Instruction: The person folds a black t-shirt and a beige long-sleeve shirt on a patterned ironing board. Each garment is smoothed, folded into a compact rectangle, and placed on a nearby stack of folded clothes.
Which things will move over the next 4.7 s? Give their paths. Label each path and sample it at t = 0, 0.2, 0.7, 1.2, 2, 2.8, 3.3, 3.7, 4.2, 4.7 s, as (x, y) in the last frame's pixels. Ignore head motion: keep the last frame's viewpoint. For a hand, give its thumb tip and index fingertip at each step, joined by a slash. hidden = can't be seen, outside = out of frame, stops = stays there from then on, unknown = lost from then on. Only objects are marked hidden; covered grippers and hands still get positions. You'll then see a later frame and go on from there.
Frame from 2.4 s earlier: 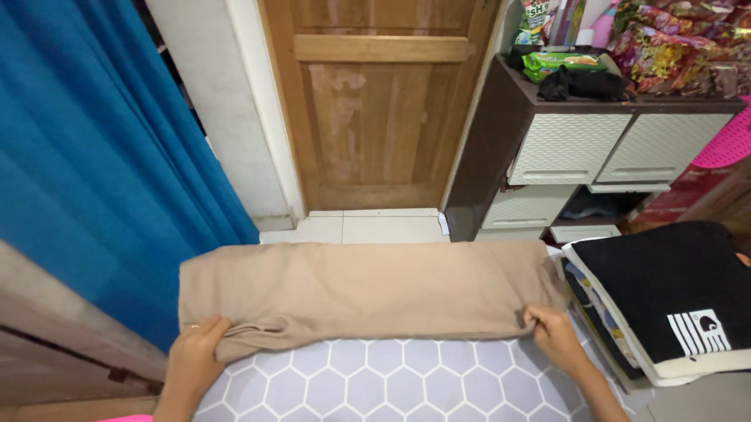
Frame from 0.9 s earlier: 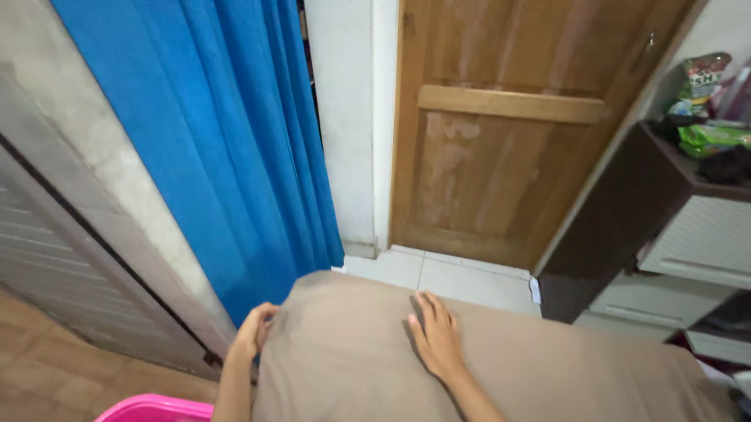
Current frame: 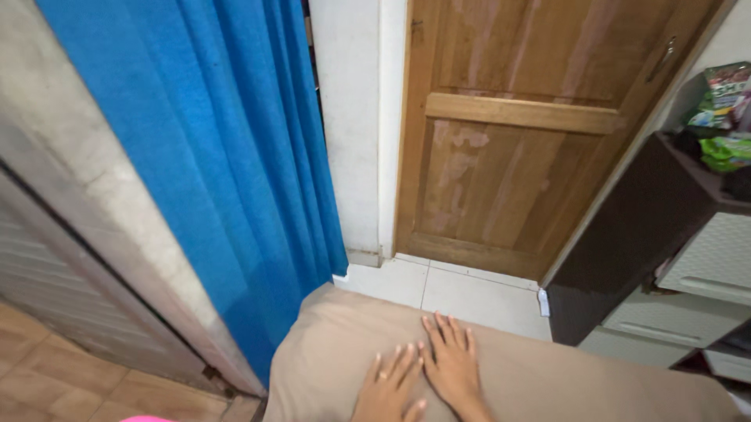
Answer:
beige shirt: (481, 381) (485, 391) outside outside outside outside outside outside outside (508, 421)
left hand: (423, 403)/(418, 359) (333, 392)/(325, 355) (374, 386)/(362, 358) outside/(433, 377) (305, 349)/(302, 344) (295, 351)/(271, 321) (519, 420)/(513, 378) outside/(563, 402) outside outside
right hand: (420, 347)/(427, 318) (422, 347)/(429, 319) (425, 345)/(426, 321) outside/(703, 400) outside (650, 400)/(676, 380) (612, 417)/(614, 394) outside outside outside

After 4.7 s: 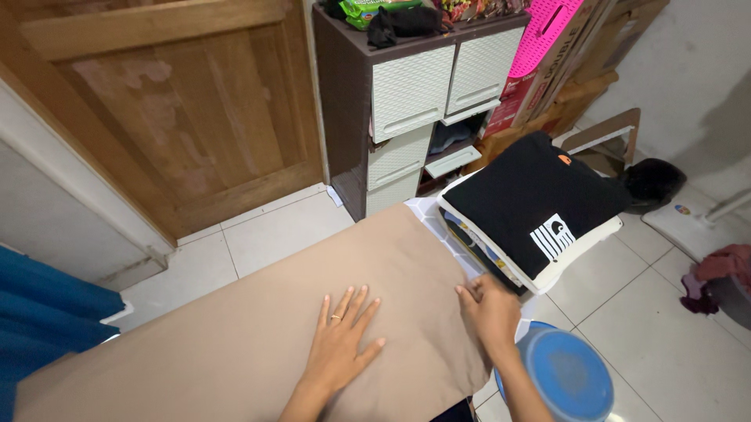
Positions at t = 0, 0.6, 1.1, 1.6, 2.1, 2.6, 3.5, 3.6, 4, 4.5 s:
beige shirt: (276, 346) (275, 344) (273, 349) (278, 357) (272, 366) (278, 380) (286, 356) (283, 368) (250, 388) (258, 353)
left hand: (380, 340)/(377, 299) (379, 337)/(373, 298) (395, 357)/(371, 296) (408, 382)/(385, 306) (347, 383)/(334, 338) outside outside outside outside outside
right hand: (456, 289)/(474, 289) (446, 294)/(458, 292) (466, 291)/(476, 273) (477, 314)/(484, 302) (423, 350)/(419, 313) (446, 397)/(415, 355) (458, 332)/(451, 311) (464, 320)/(463, 303) (477, 265)/(479, 271) (418, 253)/(442, 251)

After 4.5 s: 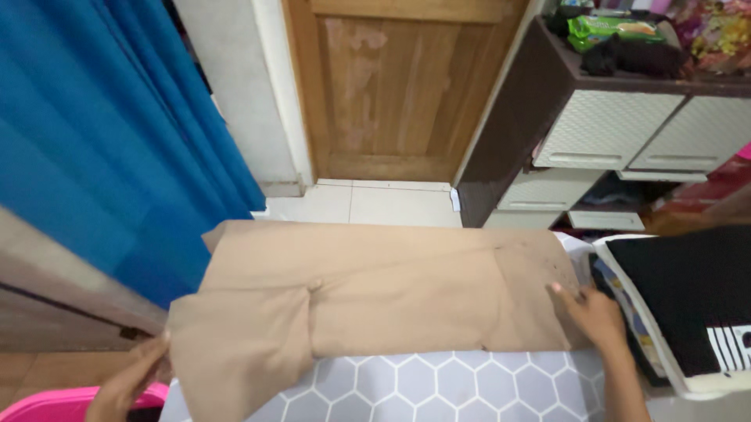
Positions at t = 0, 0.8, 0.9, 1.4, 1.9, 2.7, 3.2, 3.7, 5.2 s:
beige shirt: (375, 299) (385, 305) (379, 303) (381, 301) (385, 307) (386, 302) (400, 306) (386, 291) (384, 285)
left hand: (174, 332)/(183, 331) (207, 302)/(194, 293) (260, 299)/(247, 288) (306, 286)/(295, 281) (413, 333)/(410, 293) (393, 377)/(396, 335) (169, 365)/(180, 360) (165, 350)/(181, 347) (201, 313)/(209, 333)
right hand: (554, 289)/(579, 301) (577, 311)/(599, 299) (549, 289)/(561, 275) (495, 255)/(514, 259) (439, 323)/(438, 285) (548, 302)/(568, 278) (361, 282)/(360, 285) (306, 273)/(300, 277) (309, 280)/(310, 278)

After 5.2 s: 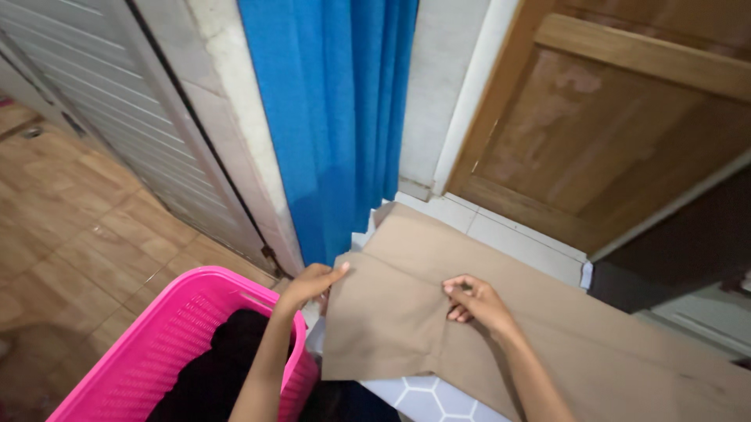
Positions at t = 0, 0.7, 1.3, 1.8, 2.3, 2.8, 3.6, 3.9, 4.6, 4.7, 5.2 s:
beige shirt: (516, 334) (523, 338) (520, 337) (509, 335) (495, 342) (498, 346) (500, 366) (517, 395) (515, 368) (519, 364) (546, 371)
left hand: (344, 268)/(339, 287) (362, 260)/(370, 238) (353, 281)/(364, 236) (406, 294)/(409, 259) (409, 374)/(430, 316) (352, 330)/(397, 302) (303, 351)/(332, 348) (322, 366)/(346, 357) (449, 316)/(448, 278) (475, 294)/(472, 267) (509, 280)/(518, 280)
right hand: (447, 290)/(444, 287) (433, 304)/(430, 277) (431, 296)/(447, 264) (402, 301)/(426, 266) (520, 392)/(533, 349) outside outside outside (646, 372)/(658, 344) (689, 369)/(702, 335) outside

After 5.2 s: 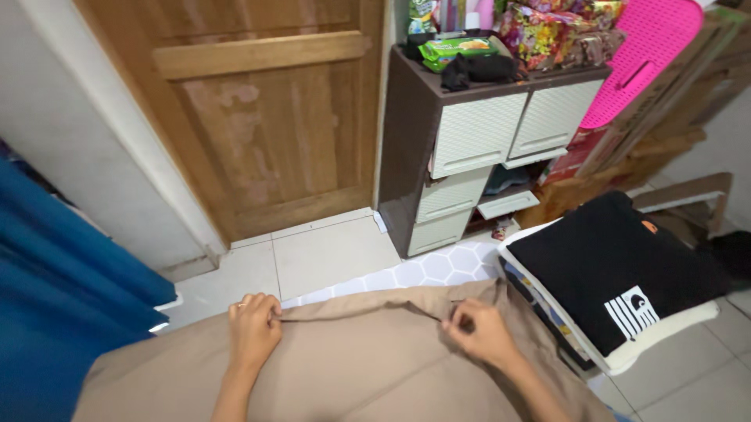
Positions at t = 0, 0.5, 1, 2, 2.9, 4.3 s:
beige shirt: (346, 369) (343, 372) (348, 360) (353, 345) (326, 378) (312, 365)
left hand: (271, 320)/(276, 314) (270, 315)/(273, 302) (278, 303)/(270, 303) (264, 295)/(257, 298) outside/(103, 419) (89, 330)/(97, 331)
right hand: (445, 324)/(457, 325) (441, 290)/(446, 293) (434, 236)/(448, 233) (444, 246)/(450, 239) (247, 362)/(233, 331) (263, 324)/(251, 307)

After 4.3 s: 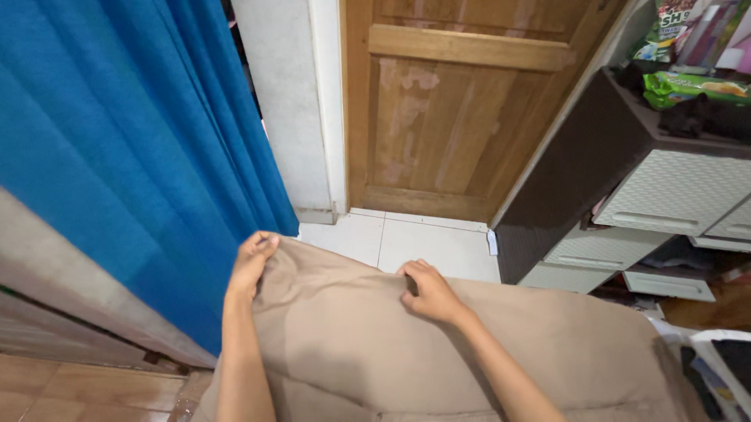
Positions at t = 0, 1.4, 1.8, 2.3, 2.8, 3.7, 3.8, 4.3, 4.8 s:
beige shirt: (434, 352) (443, 421) outside (459, 419) (451, 417) (404, 368) (393, 365) (393, 370) (433, 382)
left hand: (278, 237)/(281, 241) (204, 361)/(222, 349) (274, 324)/(274, 299) outside/(534, 397) outside/(525, 386) (234, 314)/(253, 316) (229, 312)/(248, 314) (196, 324)/(199, 320) (234, 323)/(233, 340)
right hand: (406, 294)/(400, 275) outside outside outside/(647, 392) (668, 421)/(680, 396) (363, 317)/(369, 298) (365, 317)/(371, 300) (370, 324)/(373, 310) (412, 413)/(398, 368)

